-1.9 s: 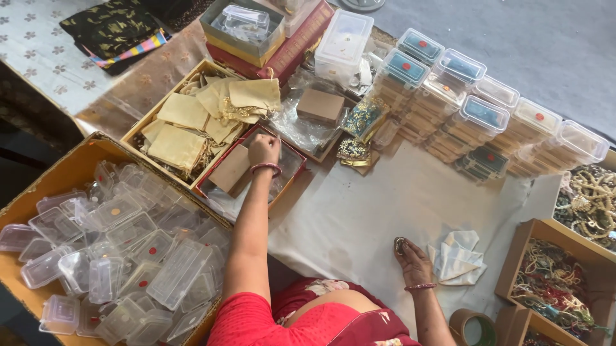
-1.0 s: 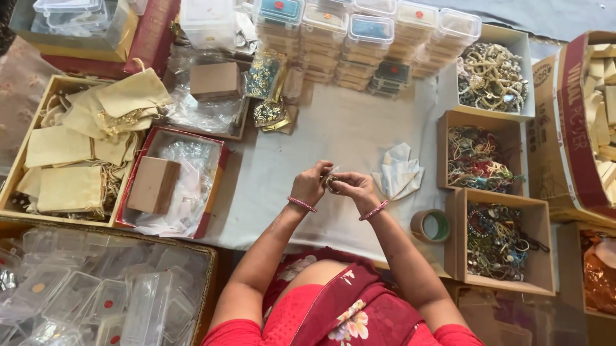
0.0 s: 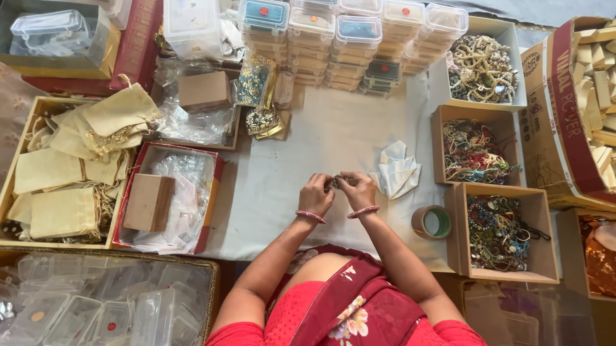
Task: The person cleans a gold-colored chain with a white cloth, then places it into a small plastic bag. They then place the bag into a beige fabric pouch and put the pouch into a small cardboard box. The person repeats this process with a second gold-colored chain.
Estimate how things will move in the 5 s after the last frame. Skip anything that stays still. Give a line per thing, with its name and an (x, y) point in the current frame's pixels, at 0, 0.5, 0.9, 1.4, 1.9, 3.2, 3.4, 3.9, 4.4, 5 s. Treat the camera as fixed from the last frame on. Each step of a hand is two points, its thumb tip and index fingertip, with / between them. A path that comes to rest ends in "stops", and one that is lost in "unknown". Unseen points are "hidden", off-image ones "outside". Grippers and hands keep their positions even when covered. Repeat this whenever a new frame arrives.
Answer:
coiled gold-colored chain: (335, 182) (336, 183) (334, 184) (345, 197) hidden (347, 187) (341, 181) (338, 183) (330, 184) (337, 192)
left hand: (330, 187)/(330, 180) (338, 195)/(340, 167) (330, 193)/(334, 159) (329, 190)/(340, 164) (338, 211)/(343, 173) (335, 192)/(333, 179) (338, 189)/(336, 176) (336, 188)/(338, 178) (338, 193)/(336, 171) (337, 195)/(344, 165)
right hand: (339, 178)/(342, 172) (338, 185)/(338, 179) (339, 184)/(338, 178) (338, 206)/(335, 190) (340, 197)/(337, 192) (342, 193)/(344, 182) (339, 185)/(342, 179) (337, 189)/(343, 182) (348, 189)/(350, 177) (347, 208)/(341, 197)

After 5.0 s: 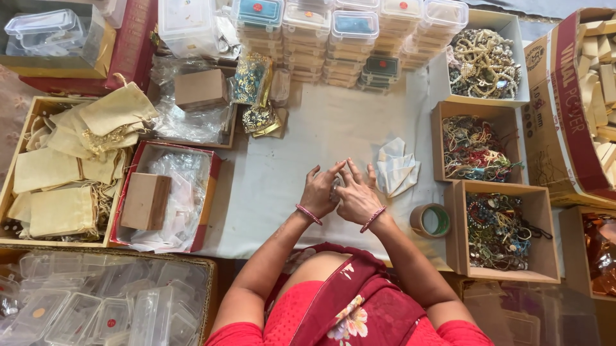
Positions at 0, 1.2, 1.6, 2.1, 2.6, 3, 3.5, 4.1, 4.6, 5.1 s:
coiled gold-colored chain: (335, 189) (330, 179) (330, 179) (327, 180) (327, 178) (333, 179) (335, 182) (338, 186) (336, 183) (318, 188)
small clear plastic bag: (335, 189) (330, 179) (329, 179) (320, 180) (323, 180) (331, 184) (335, 187) (338, 186) (336, 184) (318, 189)
left hand: (335, 192)/(341, 162) (334, 188)/(328, 149) (323, 177)/(314, 154) (304, 177)/(303, 171) (308, 188)/(310, 169) (317, 188)/(326, 177) (331, 201)/(338, 167) (348, 193)/(344, 176) (337, 188)/(341, 172) (314, 183)/(310, 173)
right hand: (345, 205)/(340, 194) (357, 182)/(357, 176) (359, 185)/(357, 177) (325, 191)/(323, 180) (325, 198)/(324, 189) (327, 203)/(333, 186) (349, 181)/(347, 181) (346, 184)/(351, 177) (343, 188)/(336, 186) (370, 169)/(385, 151)

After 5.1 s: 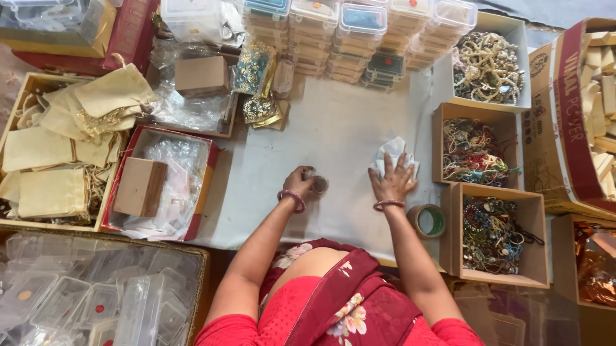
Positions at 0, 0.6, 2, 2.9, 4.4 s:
coiled gold-colored chain: (318, 184) hidden (320, 161) (334, 167) (321, 169)
small clear plastic bag: (318, 185) hidden (320, 161) (334, 168) (321, 174)
white cloth: (394, 161) (332, 162) (360, 157) (361, 157) (408, 169)
beige fabric drawstring pouch: (115, 91) (115, 91) (115, 91) (115, 91) (88, 137)
left hand: (315, 179)/(310, 168) (313, 178)/(314, 172) (327, 174)/(329, 154) (120, 193)/(112, 191) (44, 146)/(28, 141)
right hand: (372, 168)/(387, 151) (325, 183)/(318, 165) (356, 167)/(358, 158) (340, 168)/(338, 167) (375, 182)/(387, 167)

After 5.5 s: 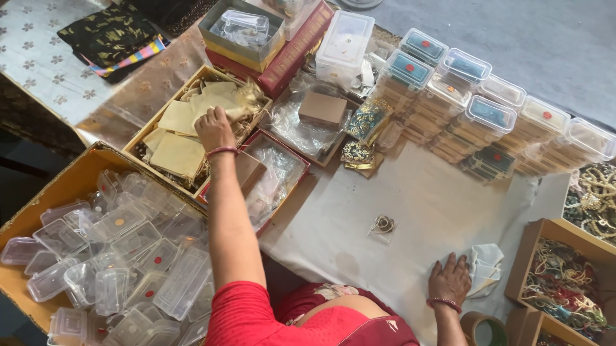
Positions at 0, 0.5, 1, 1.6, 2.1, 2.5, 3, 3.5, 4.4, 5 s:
coiled gold-colored chain: (384, 225) (384, 225) (384, 225) (384, 225) (382, 229) (379, 227) (391, 247) (404, 258) (402, 252) (403, 249)
small clear plastic bag: (382, 229) (382, 229) (382, 229) (382, 229) (380, 233) (377, 227) (391, 248) (403, 261) (401, 254) (405, 251)
beige fabric drawstring pouch: (219, 99) (220, 113) (213, 112) (211, 107) (247, 81) (378, 195) (386, 221) (390, 216) (400, 219) (392, 216)
sheer gold pouch: (250, 96) (295, 115) (376, 141) (507, 184) (520, 184) stops
left hand: (223, 112)/(220, 111) (204, 146)/(190, 140) (240, 120)/(243, 106) (241, 111)/(239, 101) (242, 78)/(237, 71) (377, 192)/(386, 182) (377, 226)/(383, 216) (387, 240)/(390, 237) (398, 241)/(400, 239) (398, 242)/(401, 239)
right hand: (438, 263)/(455, 252) (439, 262)/(457, 252) (439, 261)/(456, 251) (439, 258)/(456, 248) (380, 246)/(383, 228) (378, 245)/(377, 228) (396, 253)/(407, 252) (406, 262)/(413, 256) (415, 249)/(419, 252) (401, 255)/(416, 245)

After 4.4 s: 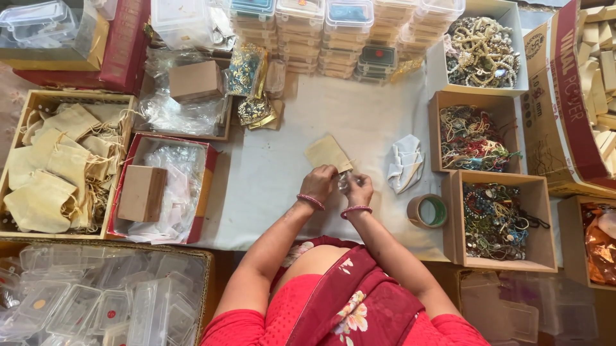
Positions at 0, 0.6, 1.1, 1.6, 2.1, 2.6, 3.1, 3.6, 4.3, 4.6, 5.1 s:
small clear plastic bag: (346, 183) (348, 178) (339, 166) hidden hidden hidden hidden hidden hidden hidden hidden
beige fabric drawstring pouch: (328, 154) (321, 155) (336, 170) (341, 174) (346, 174) (332, 167) (328, 168) (328, 167) (330, 167) (330, 167) (333, 163)
left hand: (333, 176)/(334, 173) (333, 176)/(335, 172) (326, 158)/(332, 154) (334, 159)/(341, 152) (337, 151)/(340, 147) (302, 161)/(302, 154) (311, 191)/(306, 185) (319, 185)/(324, 179) (329, 196)/(327, 191) (324, 195)/(326, 189) (328, 191)/(329, 185)
right hand: (353, 174)/(358, 174) (343, 185)/(352, 170) (345, 174)/(350, 156) (348, 174)/(350, 172) (351, 179)/(356, 176) (336, 195)/(338, 187) (354, 181)/(353, 183) (352, 188)/(345, 174) (360, 185)/(358, 184) (353, 183)/(350, 180) (347, 186)/(343, 185)

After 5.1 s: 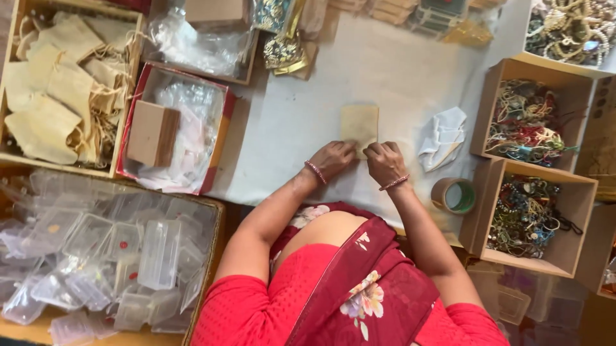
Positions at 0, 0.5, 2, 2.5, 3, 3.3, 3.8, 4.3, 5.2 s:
beige fabric drawstring pouch: (359, 127) (356, 125) (363, 163) (342, 157) (357, 141) (357, 141) (357, 140) (357, 146) (365, 125)
small clear plastic box with red sticker: (130, 274) (130, 274) (130, 274) (130, 274) (130, 274) (127, 285) (92, 251) (260, 139) (336, 129)
left hand: (349, 157)/(351, 151) (348, 150)/(350, 147) (364, 150)/(362, 143) (339, 137)/(330, 130) (145, 187)/(115, 187) (136, 258)/(112, 257) (105, 243)/(89, 253) (255, 122)/(247, 110) (329, 147)/(320, 110)
right hand: (370, 156)/(366, 153) (373, 156)/(362, 149) (363, 160)/(364, 148) (343, 151)/(335, 148) (361, 137)/(352, 130) (362, 138)/(352, 132) (363, 136)/(354, 131) (365, 147)/(373, 124) (355, 137)/(354, 132)

